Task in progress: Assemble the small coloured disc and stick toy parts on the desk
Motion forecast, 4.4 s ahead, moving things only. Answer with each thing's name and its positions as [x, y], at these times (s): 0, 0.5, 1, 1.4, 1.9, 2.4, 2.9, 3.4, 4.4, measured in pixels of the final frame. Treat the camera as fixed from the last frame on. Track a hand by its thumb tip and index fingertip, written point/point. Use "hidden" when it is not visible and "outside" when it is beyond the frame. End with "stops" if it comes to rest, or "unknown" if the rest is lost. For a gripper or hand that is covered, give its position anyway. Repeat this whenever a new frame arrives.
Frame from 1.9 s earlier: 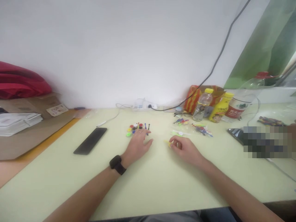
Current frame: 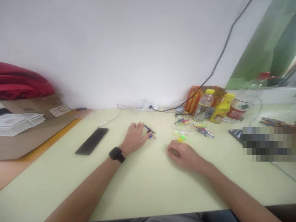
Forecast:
red disc: [152, 132] [158, 136] [158, 135] [160, 141] [163, 148] stops
red arrow stick: [153, 136] [164, 137] [164, 138] [165, 131] [165, 138] [164, 145] [163, 147] stops
blue disc: [151, 136] [152, 143] [151, 139] [150, 137] [148, 134] stops
left hand: [151, 134]/[147, 126] [157, 145]/[162, 136] [154, 138]/[156, 133] [161, 149]/[163, 142] [163, 152]/[159, 146] [159, 147]/[160, 146] [157, 148]/[159, 151] [158, 150]/[158, 154] [152, 138]/[152, 140]
right hand: [172, 153]/[171, 155] [170, 155]/[165, 149] [168, 154]/[164, 147] [172, 145]/[168, 137] [172, 140]/[171, 141] [171, 146]/[170, 143] [167, 146]/[168, 148] [167, 147]/[168, 149] [175, 136]/[180, 145]

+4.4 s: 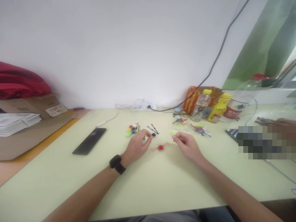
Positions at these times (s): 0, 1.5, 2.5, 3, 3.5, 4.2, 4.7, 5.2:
red disc: [160, 147] [160, 147] [165, 142] [168, 134] [172, 124] stops
red arrow stick: [160, 147] [160, 147] [164, 142] [168, 135] [173, 126] stops
black disc: [154, 134] [152, 136] [151, 135] [153, 138] [154, 139] [154, 139] [157, 141] [157, 143]
black arrow stick: [155, 129] [159, 125] [164, 126] [167, 126] [160, 135] [164, 131] [157, 140] [157, 143]
left hand: [151, 138]/[151, 139] [152, 138]/[155, 138] [152, 136]/[154, 135] [154, 139]/[157, 139] [158, 141]/[158, 140] [157, 141]/[157, 139] [161, 146]/[162, 141] [161, 146]/[162, 144]
right hand: [173, 136]/[178, 144] [161, 124]/[159, 127] [168, 147]/[168, 149] [172, 132]/[165, 132] [164, 138]/[161, 140] [169, 133]/[164, 134] [162, 143]/[158, 140] [163, 146]/[160, 145]

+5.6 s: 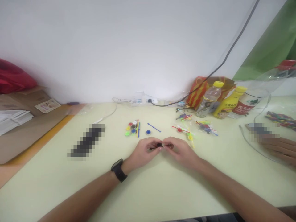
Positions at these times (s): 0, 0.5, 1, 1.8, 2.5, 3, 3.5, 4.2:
right hand: [166, 148]/[162, 146] [167, 149]/[163, 147] [166, 150]/[164, 147] [165, 147]/[166, 148] [172, 138]/[168, 140] [168, 144]/[167, 141] [169, 142]/[168, 139] [169, 144]/[166, 139]

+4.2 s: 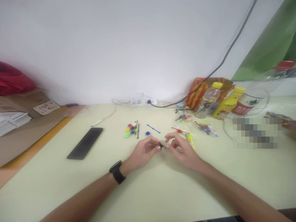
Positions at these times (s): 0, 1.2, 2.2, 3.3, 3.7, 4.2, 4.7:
right hand: [168, 146]/[165, 140] [172, 135]/[172, 139] [170, 142]/[167, 141] [168, 142]/[166, 133] [167, 144]/[165, 136] [178, 130]/[174, 137] [165, 146]/[163, 141]

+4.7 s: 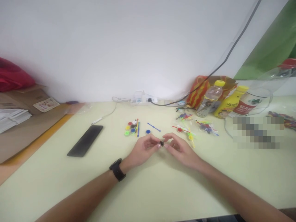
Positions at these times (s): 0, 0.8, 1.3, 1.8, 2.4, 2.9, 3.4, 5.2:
black disc: [162, 143] [180, 135] stops
black arrow stick: [163, 144] [175, 138] [183, 135] stops
left hand: [162, 147]/[161, 144] [151, 138]/[147, 156] [149, 136]/[152, 146] [158, 142]/[147, 150] [177, 170]/[164, 165] [184, 176]/[182, 161] [180, 177]/[172, 151] [176, 170]/[172, 137]
right hand: [166, 145]/[163, 140] [183, 134]/[180, 135] [161, 149]/[157, 138] [160, 148]/[156, 137] [161, 131]/[154, 142] [175, 124]/[167, 146] [167, 128]/[157, 150] [145, 158]/[148, 147]

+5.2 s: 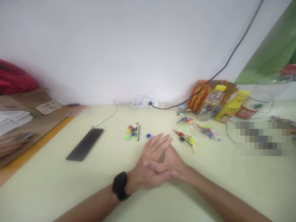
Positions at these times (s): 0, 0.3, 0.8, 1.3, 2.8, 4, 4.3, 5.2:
blue disc: [148, 136] [148, 136] [153, 143] [158, 146] [160, 150] [162, 146] stops
blue arrow stick: hidden [168, 153] [167, 143] [168, 137] [159, 150] [163, 148] [163, 148] [163, 151]
left hand: [178, 177]/[173, 141] [151, 140]/[152, 133] [155, 145]/[154, 144] [163, 152]/[161, 146] [160, 153]/[165, 150] [162, 150]/[161, 146] [161, 148]/[160, 147] [162, 152]/[161, 149]
right hand: [145, 163]/[148, 152] [169, 149]/[168, 148] [171, 148]/[172, 150] [171, 142]/[172, 143] [167, 152]/[164, 154] [170, 145]/[166, 138] [172, 146]/[172, 130] [169, 144]/[168, 141]

